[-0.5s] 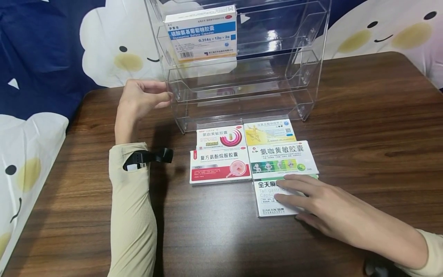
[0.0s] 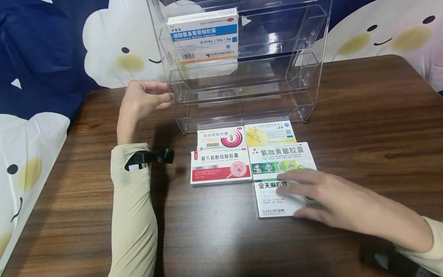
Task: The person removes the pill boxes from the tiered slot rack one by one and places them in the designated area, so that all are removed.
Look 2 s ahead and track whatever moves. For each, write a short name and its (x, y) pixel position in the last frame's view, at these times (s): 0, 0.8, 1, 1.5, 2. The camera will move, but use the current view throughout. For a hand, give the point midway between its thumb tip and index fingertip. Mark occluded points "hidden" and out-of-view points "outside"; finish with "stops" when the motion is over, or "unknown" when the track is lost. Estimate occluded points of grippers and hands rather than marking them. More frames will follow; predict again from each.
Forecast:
right hand: (289, 201) (262, 76) (255, 56) (243, 25) unknown

